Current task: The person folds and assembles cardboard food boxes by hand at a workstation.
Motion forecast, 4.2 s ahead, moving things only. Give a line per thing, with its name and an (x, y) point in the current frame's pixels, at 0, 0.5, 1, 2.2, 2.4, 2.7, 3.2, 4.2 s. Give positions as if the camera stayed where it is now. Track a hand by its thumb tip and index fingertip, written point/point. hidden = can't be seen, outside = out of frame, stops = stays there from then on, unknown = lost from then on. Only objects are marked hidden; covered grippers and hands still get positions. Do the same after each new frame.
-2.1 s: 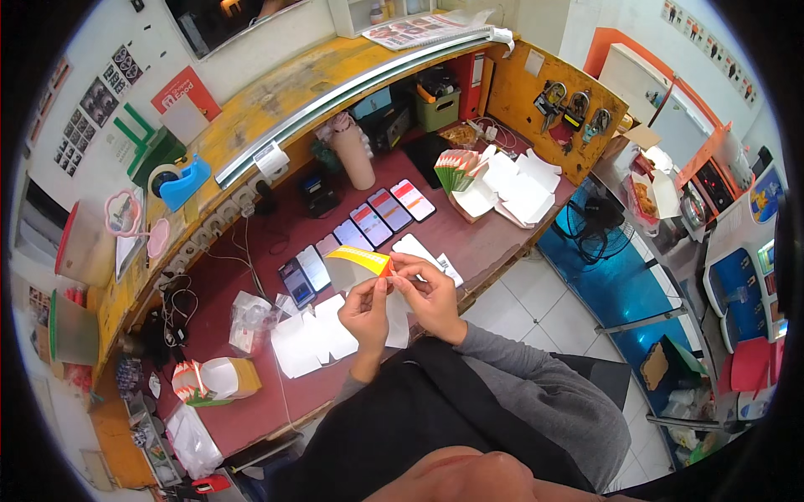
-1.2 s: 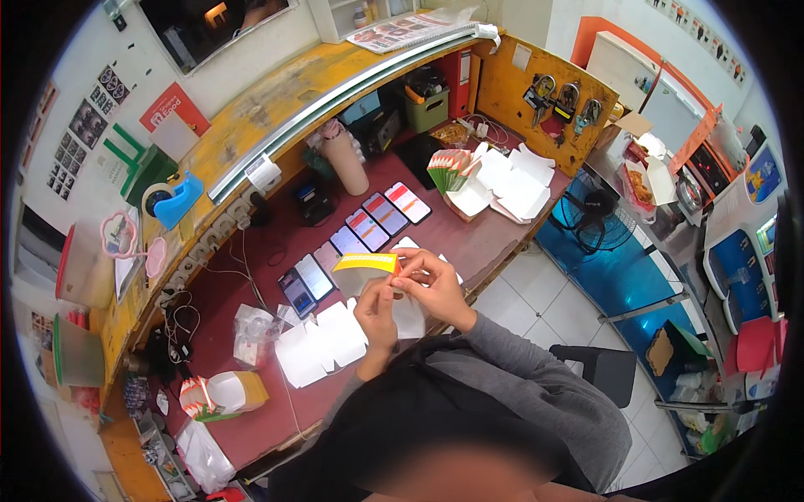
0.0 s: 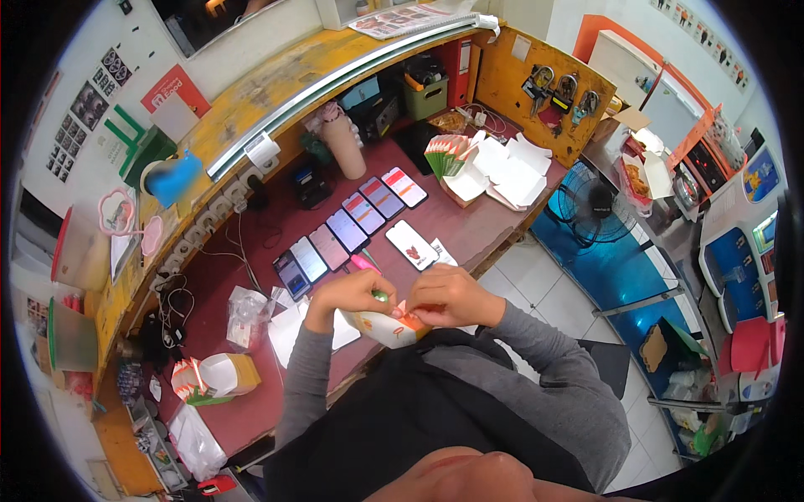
printed cardboard food box: (392, 323) (420, 332) (400, 377) (423, 318) (438, 335) (421, 318) (301, 351) (254, 345)
left hand: (396, 312)/(391, 310) (404, 328)/(412, 317) (389, 365)/(403, 355) (383, 345)/(409, 323) (401, 362)/(435, 344) (422, 330)/(426, 312) (338, 327)/(324, 306) (283, 328)/(283, 309)
right hand: (420, 315)/(413, 310) (431, 327)/(431, 324) (409, 376)/(407, 370) (443, 317)/(453, 317) (477, 325)/(483, 324) (462, 345)/(487, 340) (352, 336)/(351, 325) (288, 339)/(287, 333)

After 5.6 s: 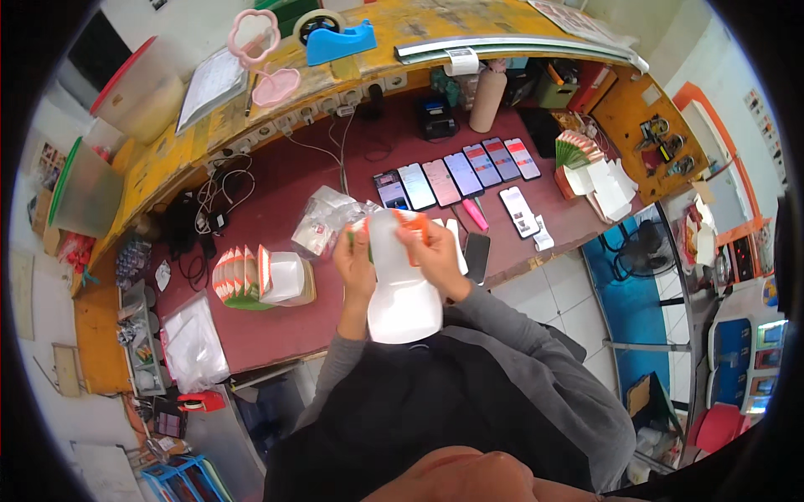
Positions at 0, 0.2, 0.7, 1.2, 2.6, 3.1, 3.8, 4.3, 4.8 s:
printed cardboard food box: (400, 276) (381, 266) (382, 245) (340, 238) (284, 275) stops
printed cardboard food box: (452, 246) (452, 246) (452, 246) (452, 246) (452, 246) (409, 252) (386, 258) (393, 257) (387, 276)
left hand: (353, 229)/(373, 221) (336, 232)/(349, 234) (339, 220)/(351, 219) (322, 243)/(289, 233) (213, 291)/(199, 285) (254, 286)/(247, 276) (364, 265)/(345, 245) (370, 259)/(377, 248) (380, 281)/(385, 262)
right hand: (405, 227)/(396, 225) (384, 218)/(374, 236) (397, 218)/(392, 219) (340, 263)/(342, 213) (335, 299)/(316, 268) (378, 271)/(373, 264) (387, 253)/(380, 248) (397, 257)/(393, 251) (392, 264)/(381, 238)

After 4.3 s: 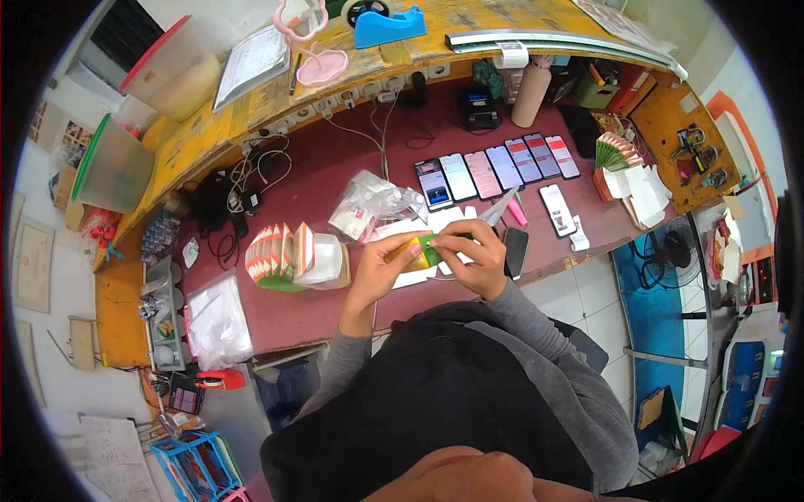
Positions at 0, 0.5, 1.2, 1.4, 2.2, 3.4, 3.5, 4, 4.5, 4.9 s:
printed cardboard food box: (433, 246) (426, 265) (410, 231) (396, 224) (405, 222) (414, 230) (414, 226) (418, 218) (429, 282) (407, 285)
left hand: (416, 247)/(423, 236) (425, 270)/(430, 251) (404, 232)/(398, 222) (416, 231)/(413, 229) (420, 231)/(418, 225) (433, 238)/(428, 224) (432, 238)/(432, 224) (461, 246)/(458, 221) (434, 276)/(428, 270) (417, 278)/(412, 274)
right hand: (443, 246)/(441, 241) (438, 253)/(429, 226) (436, 246)/(435, 224) (436, 237)/(435, 226) (442, 237)/(442, 225) (446, 243)/(450, 232) (445, 246)/(449, 234) (460, 223)/(472, 217) (457, 265)/(456, 258) (447, 286)/(446, 281)

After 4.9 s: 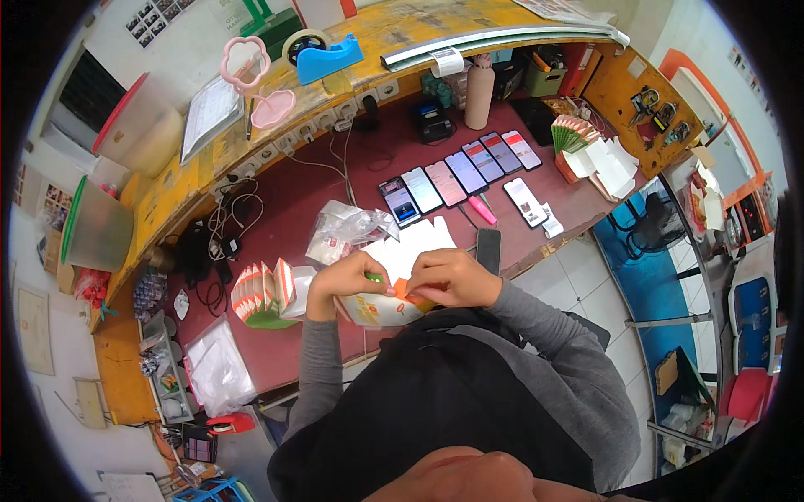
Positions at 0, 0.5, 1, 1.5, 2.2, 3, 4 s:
printed cardboard food box: (389, 302) (395, 311) (398, 222) (385, 233) (355, 291) (365, 249) (402, 258)
left hand: (392, 293)/(388, 290) (395, 317)/(398, 304) (363, 250)/(361, 235) (397, 268)/(376, 236) (380, 261)/(372, 235) (351, 260)/(351, 229) (396, 249)/(378, 229)
right hand: (419, 294)/(417, 290) (414, 311)/(409, 307) (443, 230)/(446, 215) (440, 221)/(452, 204) (412, 245)/(406, 238) (423, 246)/(429, 239) (413, 254)/(404, 223)

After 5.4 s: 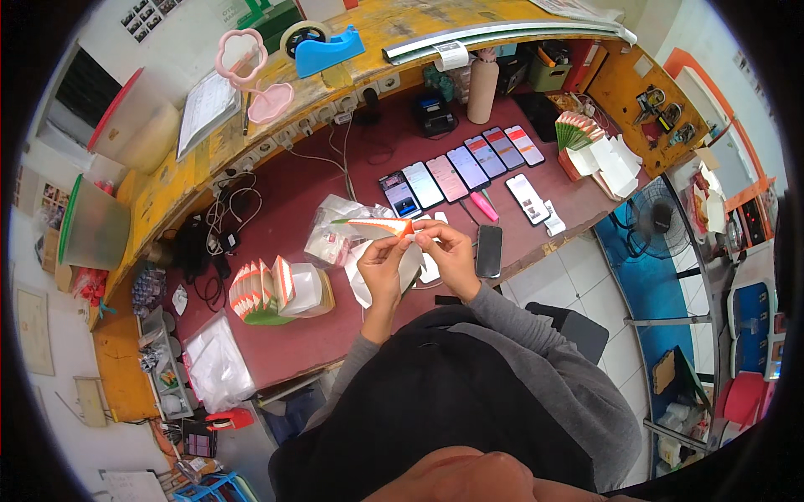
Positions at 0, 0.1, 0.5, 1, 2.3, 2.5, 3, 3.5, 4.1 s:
printed cardboard food box: (396, 247) (397, 247) (402, 252) (402, 254) (415, 251) (405, 245) (421, 250) (425, 238) (423, 252)
left hand: (406, 242)/(398, 239) (407, 242)/(399, 238) (408, 243)/(403, 238) (408, 242)/(403, 238) (394, 248)/(408, 238) (382, 243)/(394, 236) (391, 236)/(398, 234) (399, 260)/(403, 247) (406, 259)/(409, 250)
right hand: (419, 238)/(414, 238) (420, 237)/(416, 237) (419, 235)/(416, 233) (417, 234)/(414, 233) (415, 250)/(418, 237) (406, 281)/(404, 259) (423, 250)/(423, 240) (427, 254)/(422, 249) (415, 255)/(407, 233)

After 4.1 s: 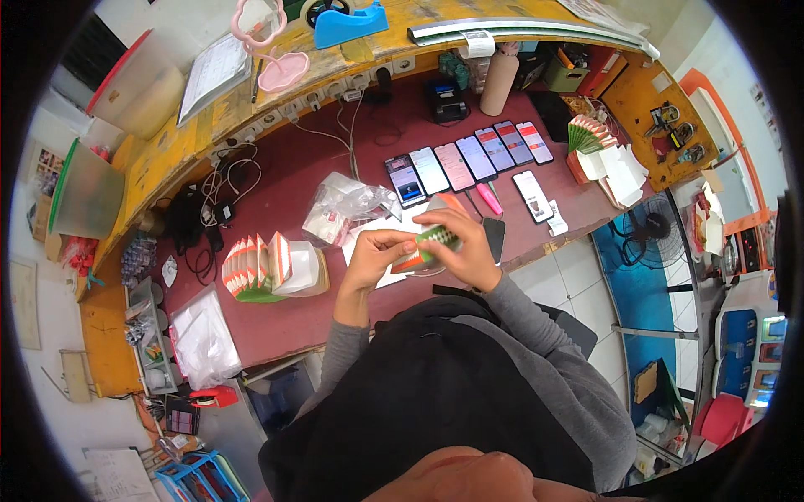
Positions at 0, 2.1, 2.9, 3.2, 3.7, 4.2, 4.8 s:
printed cardboard food box: (431, 240) (250, 272) (291, 264) stops
printed cardboard food box: (383, 238) (383, 238) (383, 238) (396, 245) (414, 252) (399, 264) (421, 259)
left hand: (412, 245)/(416, 237) (227, 282)/(224, 277) (208, 329)/(203, 322) (236, 319)/(234, 312) (382, 222)/(377, 219) (401, 259)/(410, 245) (407, 260)/(410, 249)
right hand: (423, 243)/(418, 219) (278, 294)/(246, 260) (358, 290)/(337, 262) (389, 272)/(379, 270) (413, 241)/(406, 236) (422, 248)/(415, 240) (436, 225)/(430, 206)

